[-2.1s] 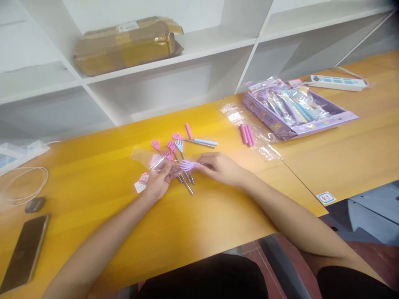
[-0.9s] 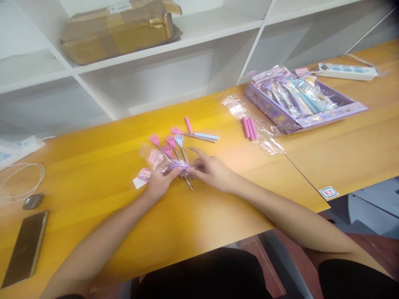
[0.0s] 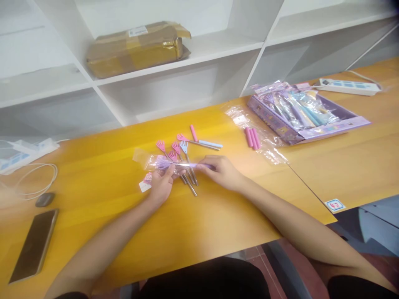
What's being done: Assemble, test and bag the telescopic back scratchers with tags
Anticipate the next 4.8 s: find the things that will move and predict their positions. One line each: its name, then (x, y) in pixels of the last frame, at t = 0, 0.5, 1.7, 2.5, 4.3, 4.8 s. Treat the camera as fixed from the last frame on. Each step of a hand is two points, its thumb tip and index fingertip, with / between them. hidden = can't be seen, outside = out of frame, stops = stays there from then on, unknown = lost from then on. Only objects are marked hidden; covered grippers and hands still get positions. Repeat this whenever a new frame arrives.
purple back scratcher: (184, 165) (179, 169) (166, 170) (164, 169) (171, 159) (173, 160)
clear plastic bag: (161, 164) hidden (156, 172) (151, 169) (167, 155) (167, 154)
right hand: (197, 165)/(198, 171) (194, 174)/(192, 161) (196, 172)/(196, 172) (198, 171)/(193, 171) (195, 190)/(190, 192) (191, 188)/(190, 188)

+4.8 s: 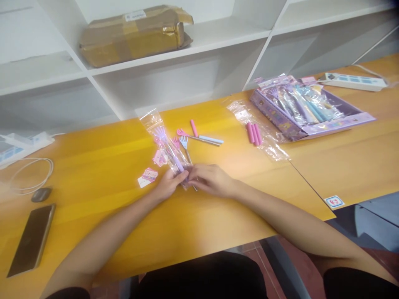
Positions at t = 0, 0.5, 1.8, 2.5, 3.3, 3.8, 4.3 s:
left hand: (187, 172)/(193, 169) (195, 187)/(196, 171) (194, 182)/(194, 164) (193, 185)/(200, 171) (195, 186)/(199, 172) (195, 179)/(200, 171) (194, 179)/(194, 183)
right hand: (191, 184)/(189, 184) (189, 181)/(193, 181) (189, 181)/(197, 172) (188, 184)/(191, 187) (192, 180)/(190, 188) (193, 176)/(186, 191) (194, 172)/(188, 190)

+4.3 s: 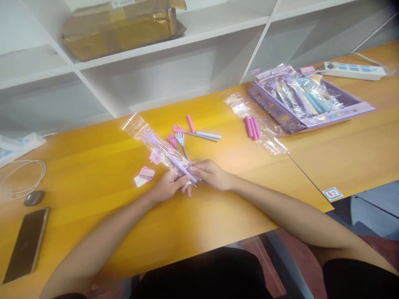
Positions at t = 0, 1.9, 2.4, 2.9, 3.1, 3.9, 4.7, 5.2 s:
purple back scratcher: (171, 158) (184, 174) (189, 181) (188, 192) (179, 197) (188, 201) (188, 225) (189, 241)
clear plastic bag: (162, 149) (182, 165) (190, 171) (188, 189) (179, 195) (187, 195) (188, 216) (188, 232)
pink paper tag: (156, 156) (156, 156) (156, 156) (172, 135) (174, 138) (185, 160) (190, 154) (182, 161)
left hand: (191, 177)/(191, 181) (190, 184)/(188, 190) (189, 195)/(187, 198) (196, 202)/(190, 208) (189, 207)/(182, 213) (193, 212)/(190, 215) unknown
right hand: (191, 170)/(185, 189) (195, 153)/(197, 159) (154, 153)/(147, 155) (177, 135)/(181, 139) (206, 142)/(198, 140) (197, 164)/(181, 158) (193, 153)/(187, 159) (183, 163)/(181, 167)

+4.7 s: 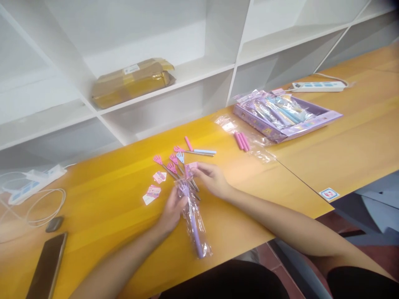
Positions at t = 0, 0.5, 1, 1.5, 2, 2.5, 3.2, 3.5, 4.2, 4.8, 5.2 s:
purple back scratcher: (197, 237) (199, 254) (200, 256) (200, 253) (200, 251) (200, 252) (201, 256) (200, 255) (198, 255) (200, 236) (198, 232)
clear plastic bag: (195, 229) (197, 244) (199, 250) (199, 247) (199, 248) (200, 248) (199, 251) (199, 251) (197, 250) (199, 233) (197, 230)
pink paper tag: (191, 169) (185, 176) (186, 186) (184, 184) (184, 186) (183, 189) (182, 195) (181, 200) (183, 200) (188, 189) (184, 186)
right hand: (192, 168)/(189, 174) (185, 177)/(185, 182) (189, 184)/(186, 188) (186, 186)/(183, 180) (186, 187)/(182, 181) (187, 190)/(181, 186) (184, 195)/(184, 193) (186, 198)/(183, 197) (187, 193)/(188, 192) (189, 177)/(189, 178) (188, 183)/(185, 183)

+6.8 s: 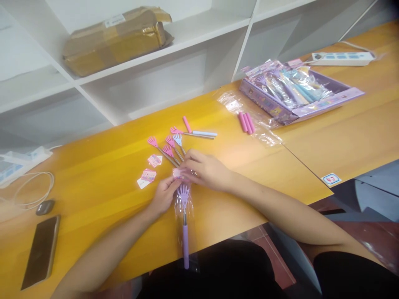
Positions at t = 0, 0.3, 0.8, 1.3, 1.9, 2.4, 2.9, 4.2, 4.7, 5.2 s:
purple back scratcher: (185, 227) (184, 227) (178, 226) (178, 226) (181, 225) (180, 229) (182, 234) (193, 229) stops
clear plastic bag: (185, 223) (184, 224) (178, 223) (178, 224) (181, 224) (180, 226) (182, 231) (193, 229) stops
right hand: (181, 177)/(179, 170) (182, 169)/(186, 174) (183, 179)/(179, 177) (183, 181)/(177, 172) (185, 177)/(189, 176) (184, 180)/(188, 179) (185, 186)/(189, 184) (187, 182)/(197, 185) stops

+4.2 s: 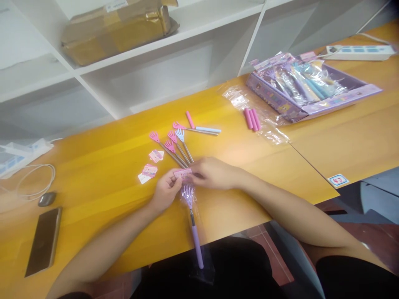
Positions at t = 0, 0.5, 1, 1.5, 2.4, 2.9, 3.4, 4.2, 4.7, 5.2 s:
purple back scratcher: (194, 226) (194, 227) (194, 227) (196, 220) (194, 209) (302, 74) hidden hidden hidden hidden
clear plastic bag: (194, 226) (194, 227) (194, 227) (196, 220) (192, 206) (299, 71) hidden hidden hidden hidden
pink paper tag: (183, 174) (184, 175) (184, 175) (180, 169) (172, 162) (275, 30) hidden hidden hidden hidden
pink back scratcher head on metal rod: (195, 131) (195, 131) (195, 131) (195, 131) (195, 131) (195, 131) (195, 131) (192, 133) (194, 132) (231, 100)
left hand: (185, 176)/(187, 173) (183, 178)/(187, 173) (182, 177)/(186, 173) (178, 174)/(183, 168) (163, 164)/(172, 166) (172, 174)/(180, 189) (183, 182)/(185, 192) (186, 190)/(189, 197) (187, 193)/(190, 200) (187, 195)/(191, 202)
right hand: (189, 179)/(199, 182) (190, 179)/(200, 182) (190, 179)/(199, 182) (188, 170)/(196, 176) (190, 211)/(191, 209) (291, 70)/(295, 79) (228, 112)/(222, 113) (198, 135)/(201, 135) (200, 137)/(203, 135) (236, 108)/(235, 112)

